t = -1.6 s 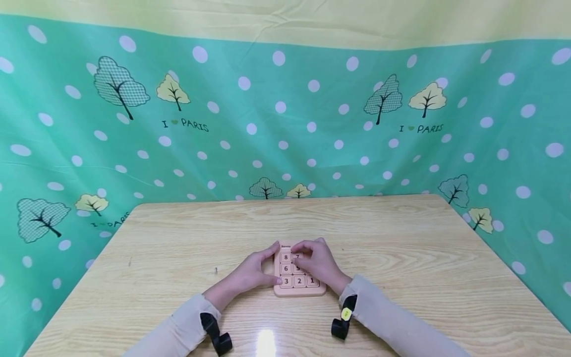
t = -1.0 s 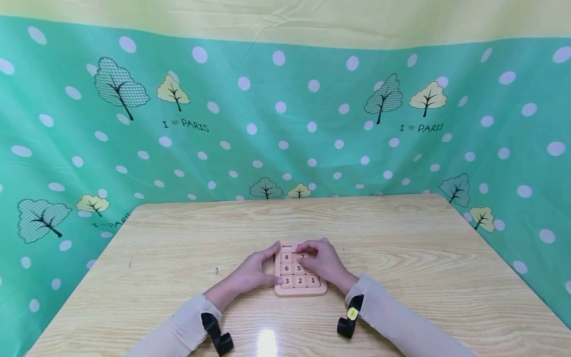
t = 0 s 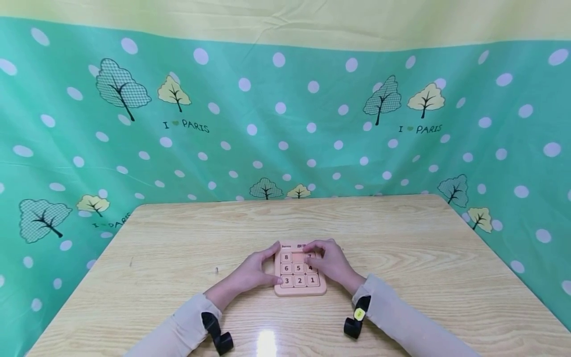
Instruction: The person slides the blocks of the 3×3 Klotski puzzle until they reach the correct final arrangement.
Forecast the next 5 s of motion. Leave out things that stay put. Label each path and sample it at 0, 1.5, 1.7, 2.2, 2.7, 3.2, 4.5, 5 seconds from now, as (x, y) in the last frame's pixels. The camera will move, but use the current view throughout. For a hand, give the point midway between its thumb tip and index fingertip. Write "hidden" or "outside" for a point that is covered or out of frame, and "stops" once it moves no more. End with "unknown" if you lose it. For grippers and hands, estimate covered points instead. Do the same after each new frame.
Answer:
wooden number 8 tile: (286, 257) (286, 257) (287, 256) (287, 256) (287, 256) (289, 256) (299, 257) (299, 257)
right hand: (300, 257) (279, 259) (277, 258) (277, 257) (277, 257) (279, 257) (289, 258) (287, 267)

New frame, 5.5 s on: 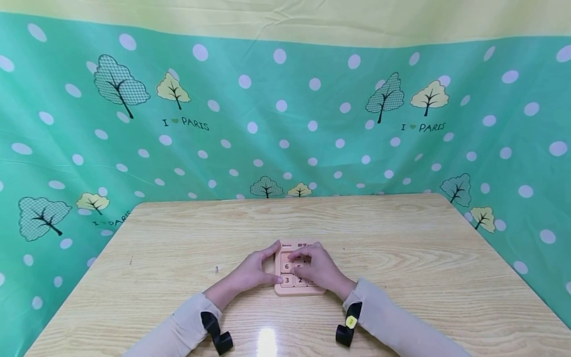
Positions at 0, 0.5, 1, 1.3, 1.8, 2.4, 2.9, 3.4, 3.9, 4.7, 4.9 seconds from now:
wooden number 3 tile: (287, 281) (287, 281) (287, 281) (287, 281) (287, 281) (287, 281) (287, 275) (286, 268) stops
right hand: (286, 268) (285, 262) (284, 258) (284, 258) (288, 268) (287, 283) (287, 280) (286, 271) (288, 272) (301, 283) (301, 283)

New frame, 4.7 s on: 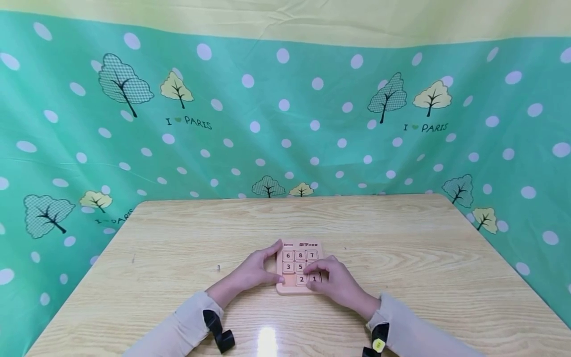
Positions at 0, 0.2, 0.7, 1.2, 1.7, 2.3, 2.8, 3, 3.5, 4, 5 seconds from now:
wooden number 2 tile: (302, 279) (301, 280) (299, 279) (292, 279) stops
wooden number 1 tile: (314, 279) (314, 279) (314, 279) (314, 279) (314, 279) (314, 279) (314, 280) (315, 280) (314, 280) (309, 279) (302, 280)
right hand: (303, 282) (303, 282) (301, 284) (294, 283) (291, 284) (304, 280) (314, 282) (316, 281) (316, 282) (311, 282) (304, 279)

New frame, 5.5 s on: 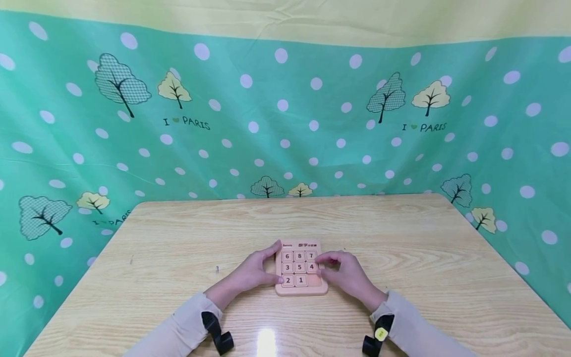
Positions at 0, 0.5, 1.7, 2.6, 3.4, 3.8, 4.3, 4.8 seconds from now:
wooden number 7 tile: (311, 256) (311, 256) (311, 256) (311, 256) (312, 255) (312, 258) (312, 263) (313, 267)
wooden number 4 tile: (311, 267) (312, 267) (314, 279) stops
right hand: (313, 270) (313, 270) (315, 280) (313, 272) (310, 259) (309, 261) (310, 266) (311, 269)

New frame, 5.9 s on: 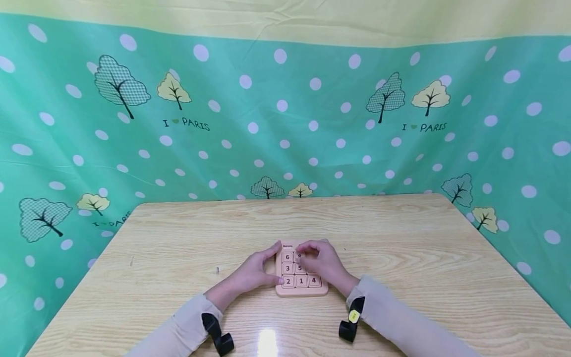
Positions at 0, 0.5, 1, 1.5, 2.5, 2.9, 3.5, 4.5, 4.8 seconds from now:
wooden number 8 tile: (300, 256) (300, 256) (300, 257) (302, 256) (312, 256) (312, 257) hidden hidden hidden
right hand: (293, 257) (291, 258) (291, 258) (293, 259) (303, 259) (294, 259) (280, 259) stops

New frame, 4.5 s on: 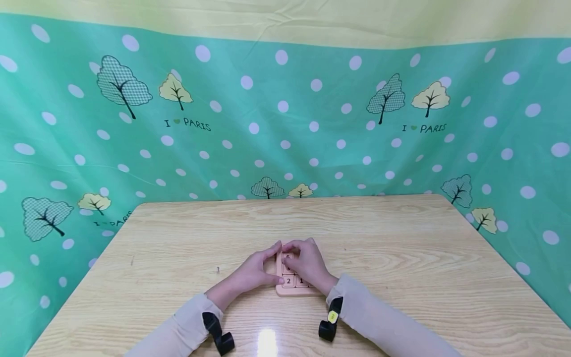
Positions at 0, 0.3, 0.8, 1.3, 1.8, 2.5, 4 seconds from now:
wooden number 6 tile: (288, 257) (291, 257) (297, 256) (299, 257) (300, 257) hidden hidden
right hand: (279, 257) (282, 258) (288, 258) (290, 258) (291, 258) (289, 268) (287, 267)

